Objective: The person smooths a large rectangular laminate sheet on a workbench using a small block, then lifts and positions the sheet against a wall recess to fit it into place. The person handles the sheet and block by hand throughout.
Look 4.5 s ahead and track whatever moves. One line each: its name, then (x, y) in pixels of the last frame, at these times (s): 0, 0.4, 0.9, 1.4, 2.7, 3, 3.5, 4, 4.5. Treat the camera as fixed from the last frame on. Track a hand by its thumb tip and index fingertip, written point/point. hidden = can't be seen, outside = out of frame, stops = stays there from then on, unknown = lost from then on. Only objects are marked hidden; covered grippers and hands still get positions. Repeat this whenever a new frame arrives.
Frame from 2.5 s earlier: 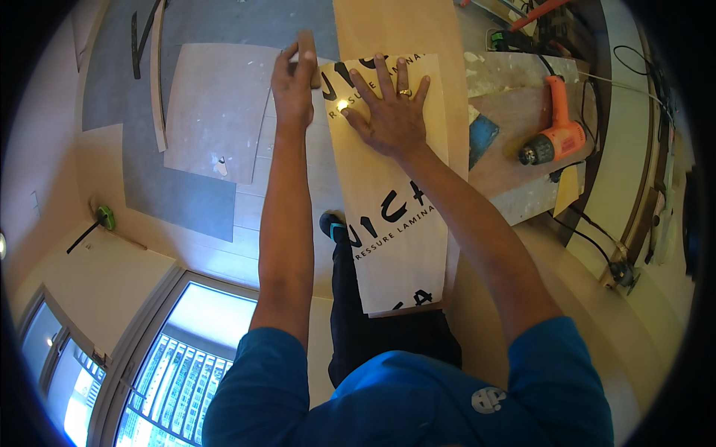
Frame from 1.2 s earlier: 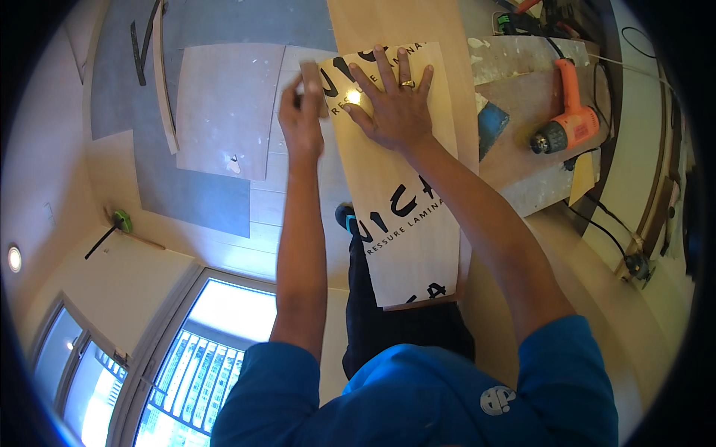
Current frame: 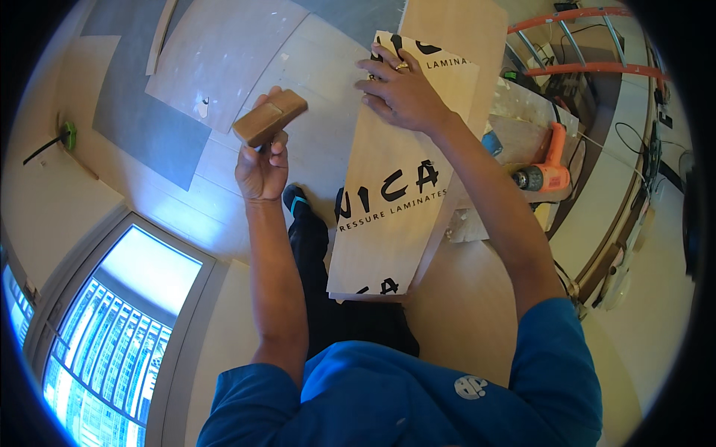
small wooden block plane: (270, 117) (327, 106) (363, 50) (369, 46) (364, 74) (359, 91) (361, 100) (328, 173) (341, 177)
left hand: (245, 146)/(264, 98) (309, 81)/(329, 84) (370, 28)/(358, 31) (373, 20)/(368, 27) (378, 39)/(368, 48) (369, 62)/(359, 70) (370, 70)/(360, 78) (329, 146)/(327, 148) (351, 144)/(341, 143)
right hand: (371, 97)/(358, 79) (388, 73)/(395, 42) (380, 75)/(387, 43) (384, 79)/(393, 47) (385, 83)/(395, 50) (386, 84)/(394, 50) (386, 82)/(397, 51) (388, 84)/(400, 50) (388, 82)/(402, 46)

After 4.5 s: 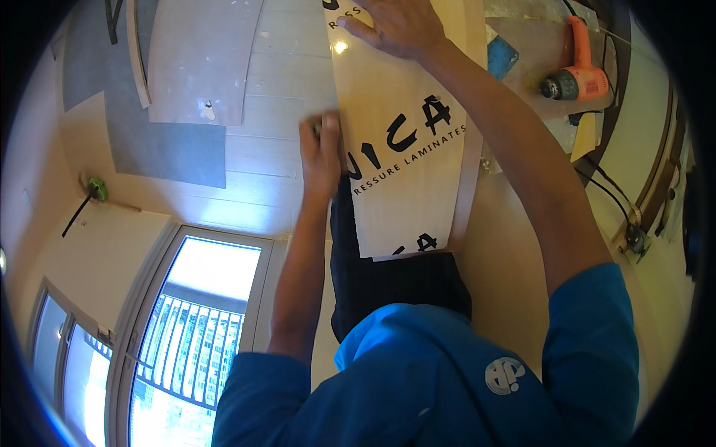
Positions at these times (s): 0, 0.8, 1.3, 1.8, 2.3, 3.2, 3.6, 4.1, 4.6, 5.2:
printed wood-grain laminate sheet: (401, 117) (400, 118) (400, 118) (399, 118) (399, 118) (396, 126) (400, 123) (396, 121) (460, 33) (460, 37)
small wooden block plane: (335, 140) (318, 168) (347, 209) outside outside (309, 192) (355, 197) (391, 210) (365, 226) (314, 111)
left hand: (330, 103)/(325, 104) (305, 157)/(310, 151) (343, 185)/(337, 175) outside outside (298, 175)/(317, 168) (367, 197)/(354, 177) (406, 213)/(391, 198) (380, 213)/(378, 201) (302, 96)/(291, 83)

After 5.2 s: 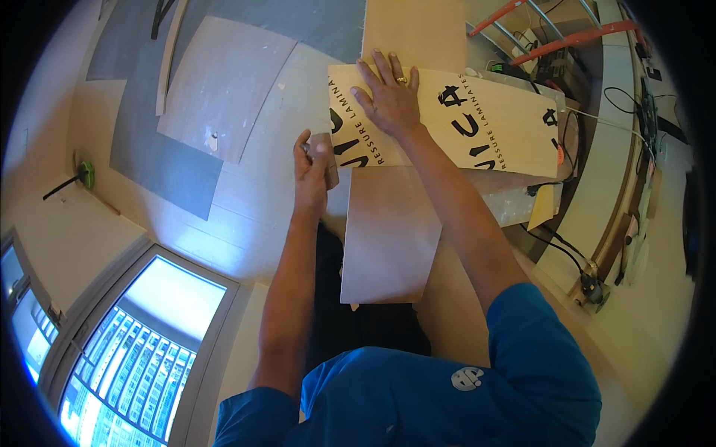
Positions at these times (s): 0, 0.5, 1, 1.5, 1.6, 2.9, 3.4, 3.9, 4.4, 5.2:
printed wood-grain laminate sheet: (447, 123) (463, 119) (463, 121) (464, 121) (456, 118) stops
small wooden block plane: (326, 160) (333, 119) (344, 79) (346, 102) (340, 58) (341, 100) (340, 69) (343, 49) (344, 43) (345, 54)
left hand: (323, 144)/(312, 133) (328, 94)/(317, 92) (352, 55)/(335, 53) (355, 77)/(335, 73) (351, 45)/(332, 44) (347, 82)/(333, 81) (345, 54)/(330, 53) (350, 33)/(334, 34) (349, 29)/(337, 32) (352, 37)/(337, 38)
right hand: (358, 87)/(368, 59) (368, 81)/(371, 57) (365, 83)/(366, 60) (363, 87)/(368, 61) (356, 95)/(361, 68) (359, 96)/(369, 66) (353, 98)/(360, 71) stops

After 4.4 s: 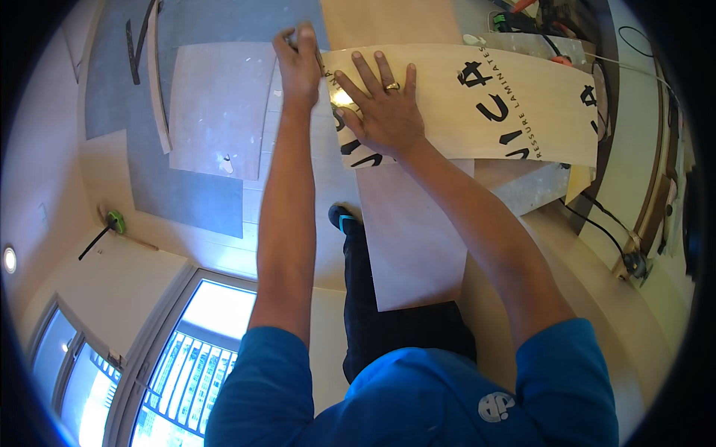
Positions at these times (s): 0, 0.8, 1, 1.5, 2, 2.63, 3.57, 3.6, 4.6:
small wooden block plane: (312, 50) (317, 62) (327, 95) (313, 43) (325, 73) (327, 84) (317, 51) (318, 55) (321, 64)
left hand: (309, 35)/(302, 39) (315, 44)/(304, 46) (324, 68)/(313, 69) (314, 24)/(302, 29) (323, 43)/(309, 45) (323, 54)/(310, 55) (307, 32)/(304, 33) (310, 35)/(304, 36) (315, 39)/(307, 43)

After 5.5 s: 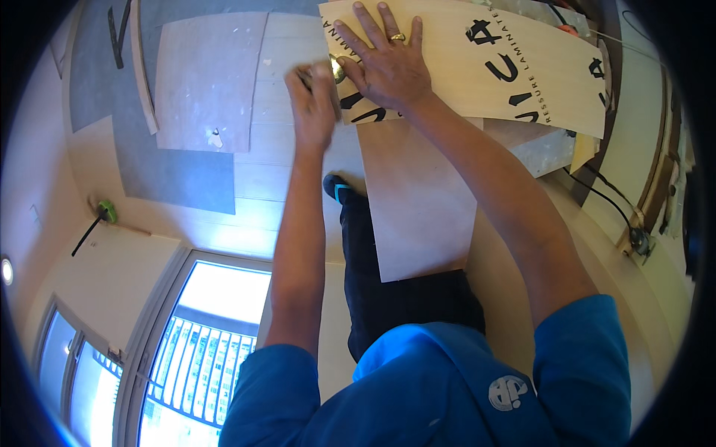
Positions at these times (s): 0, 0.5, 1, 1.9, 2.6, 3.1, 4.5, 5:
small wooden block plane: (330, 89) (312, 53) (323, 51) (334, 122) (298, 6) (315, 18) (320, 31) (336, 98)
left hand: (324, 68)/(319, 71) (299, 30)/(294, 34) (313, 31)/(303, 36) (320, 96)/(312, 94) outside (313, 4)/(299, 11) (312, 1)/(302, 12) (328, 62)/(316, 64)

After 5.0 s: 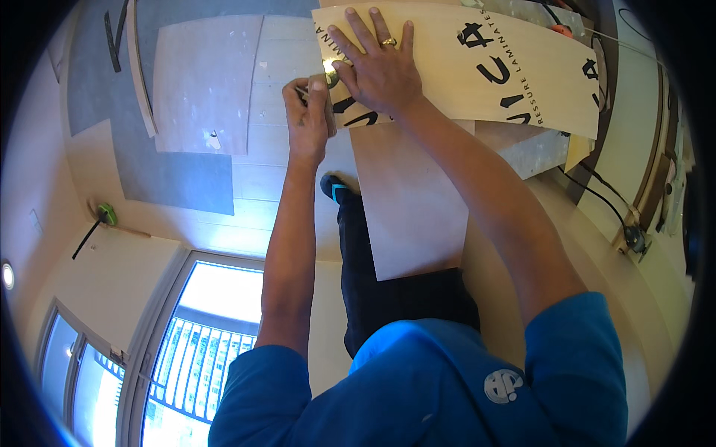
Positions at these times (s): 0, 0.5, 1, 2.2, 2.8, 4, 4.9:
small wooden block plane: (326, 105) (320, 190) (433, 184) (436, 193) stops
left hand: (317, 70)/(306, 71) (318, 168)/(312, 161) (441, 194)/(434, 165) (312, 173)/(294, 132) (119, 200)/(126, 178) unknown
right hand: (336, 64)/(332, 29) (333, 60)/(334, 26) (414, 37)/outside unknown

